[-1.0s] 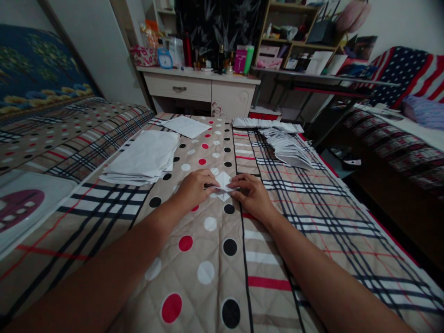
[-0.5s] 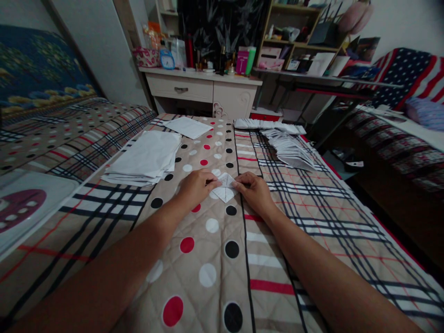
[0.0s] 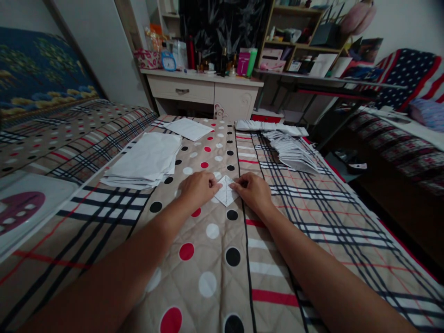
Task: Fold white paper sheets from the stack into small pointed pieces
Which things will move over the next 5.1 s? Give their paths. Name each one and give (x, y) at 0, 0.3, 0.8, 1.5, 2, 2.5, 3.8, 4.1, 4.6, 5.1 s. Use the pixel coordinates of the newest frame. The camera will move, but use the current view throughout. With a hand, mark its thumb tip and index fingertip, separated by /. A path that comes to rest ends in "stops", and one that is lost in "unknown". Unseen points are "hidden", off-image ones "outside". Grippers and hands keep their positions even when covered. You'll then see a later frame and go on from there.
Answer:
small folded white paper: (225, 191) (225, 191) (225, 191) (224, 191) (224, 191) (225, 190) (220, 174) (220, 167) (224, 176) (221, 184)
left hand: (220, 185)/(215, 189) (218, 183)/(214, 189) (219, 183)/(212, 188) (217, 183)/(211, 189) (213, 187)/(211, 183) (216, 190)/(212, 186) (195, 157)/(203, 171) (225, 181)/(217, 168) (210, 177)/(213, 177) (207, 184)/(215, 186)
right hand: (233, 184)/(237, 185) (231, 181)/(236, 186) (232, 182)/(236, 185) (230, 182)/(236, 186) (232, 185)/(238, 183) (234, 187)/(240, 188) (231, 176)/(232, 181) (228, 178)/(236, 178) (233, 180)/(235, 166) (238, 190)/(228, 190)

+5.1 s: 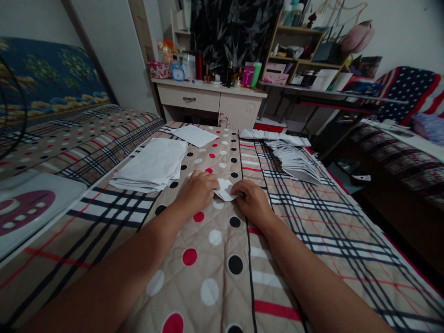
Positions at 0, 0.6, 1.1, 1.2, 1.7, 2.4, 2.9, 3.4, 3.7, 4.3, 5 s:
small folded white paper: (225, 191) (226, 187) (226, 187) (226, 187) (226, 186) (226, 186) (226, 186) (226, 186) (225, 185) (232, 180) (234, 181)
left hand: (211, 190)/(219, 192) (220, 195)/(223, 194) (222, 186)/(219, 189) (223, 185)/(218, 188) (222, 183)/(216, 187) (223, 184)/(216, 187) (222, 185)/(217, 188) (224, 188)/(214, 186) (224, 189)/(215, 188) (233, 184)/(220, 182) (224, 182)/(226, 182)
right hand: (241, 197)/(232, 196) (235, 195)/(232, 196) (232, 188)/(236, 192) (233, 188)/(236, 193) (235, 185)/(238, 190) (234, 185)/(237, 189) (234, 185)/(237, 189) (234, 185)/(238, 186) (233, 186)/(237, 184) (229, 186)/(234, 191) (231, 185)/(235, 192)

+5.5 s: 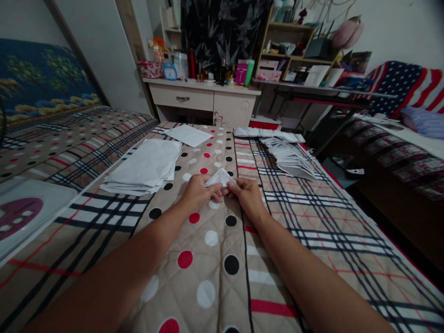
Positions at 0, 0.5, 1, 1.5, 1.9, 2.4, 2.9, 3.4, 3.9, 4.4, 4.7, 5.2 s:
small folded white paper: (221, 179) (223, 177) (218, 186) (214, 186) (212, 185) (225, 177) (224, 177) (222, 176) (218, 185) (220, 179) (226, 178) (233, 188)
left hand: (225, 184)/(221, 190) (219, 177)/(219, 186) (226, 182)/(220, 186) (215, 170)/(206, 186) (207, 165)/(201, 182) (206, 166)/(209, 168) (222, 182)/(218, 176) (217, 180)/(214, 176) (219, 176)/(217, 181) (217, 174)/(217, 179) (221, 177)/(222, 182) (226, 196)/(240, 183)
right hand: (226, 182)/(225, 189) (231, 178)/(232, 189) (225, 186)/(228, 200) (220, 188)/(224, 201) (219, 188)/(223, 202) (235, 178)/(237, 191) (235, 174)/(231, 192) (233, 174)/(228, 180) (222, 187)/(225, 187) (225, 183)/(225, 181) (228, 180)/(226, 180) (231, 187)/(230, 185)

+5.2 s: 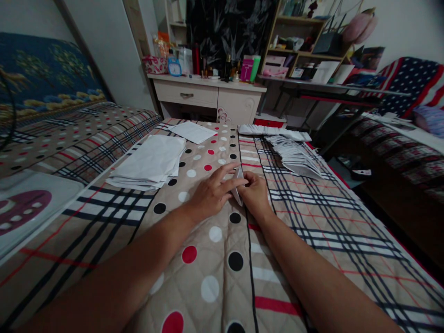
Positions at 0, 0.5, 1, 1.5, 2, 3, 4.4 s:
small folded white paper: (237, 185) (235, 185) (234, 182) (228, 183) (226, 181) (228, 178) (217, 189)
left hand: (230, 193)/(245, 180) (228, 194)/(230, 191) (231, 191)/(226, 188) (233, 185)/(223, 175) (231, 180)/(228, 176) (229, 180)/(225, 174) (218, 167)/(209, 183)
right hand: (235, 184)/(235, 183) (236, 184)/(236, 183) (236, 177)/(237, 187) (231, 178)/(230, 180) (227, 182)/(231, 183) (230, 180)/(238, 181) (221, 190)/(231, 204)

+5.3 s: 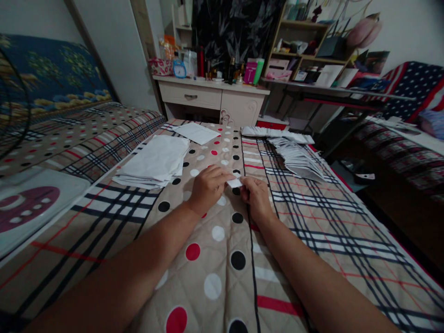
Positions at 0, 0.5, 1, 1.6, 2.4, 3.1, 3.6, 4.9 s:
left hand: (226, 180)/(236, 180) (233, 178)/(226, 185) (225, 175)/(220, 187) (229, 170)/(229, 180) (226, 188)/(231, 169) (225, 181)/(226, 172) (230, 184)/(227, 175) (223, 181)/(226, 183)
right hand: (242, 175)/(243, 191) (232, 179)/(236, 184) (232, 184)/(237, 193) (233, 179)/(231, 179) (237, 180)/(234, 181) (239, 177)/(235, 185) (238, 183)/(232, 176) (226, 188)/(228, 185)

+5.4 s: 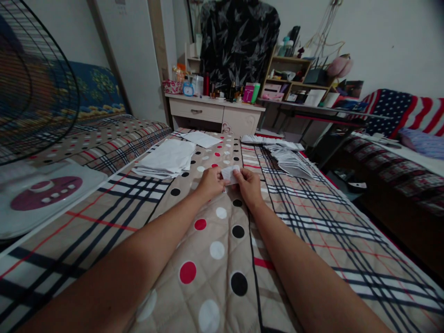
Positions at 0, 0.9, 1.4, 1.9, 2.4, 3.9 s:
left hand: (235, 182)/(230, 178) (228, 172)/(230, 171) (228, 169)/(229, 169) (225, 168)/(225, 166) (224, 176)/(230, 169) (217, 178)/(228, 169)
right hand: (234, 171)/(234, 179) (232, 174)/(226, 174) (233, 171)/(227, 173) (236, 167)/(229, 167) (235, 168)/(229, 168) (234, 181)/(227, 171)

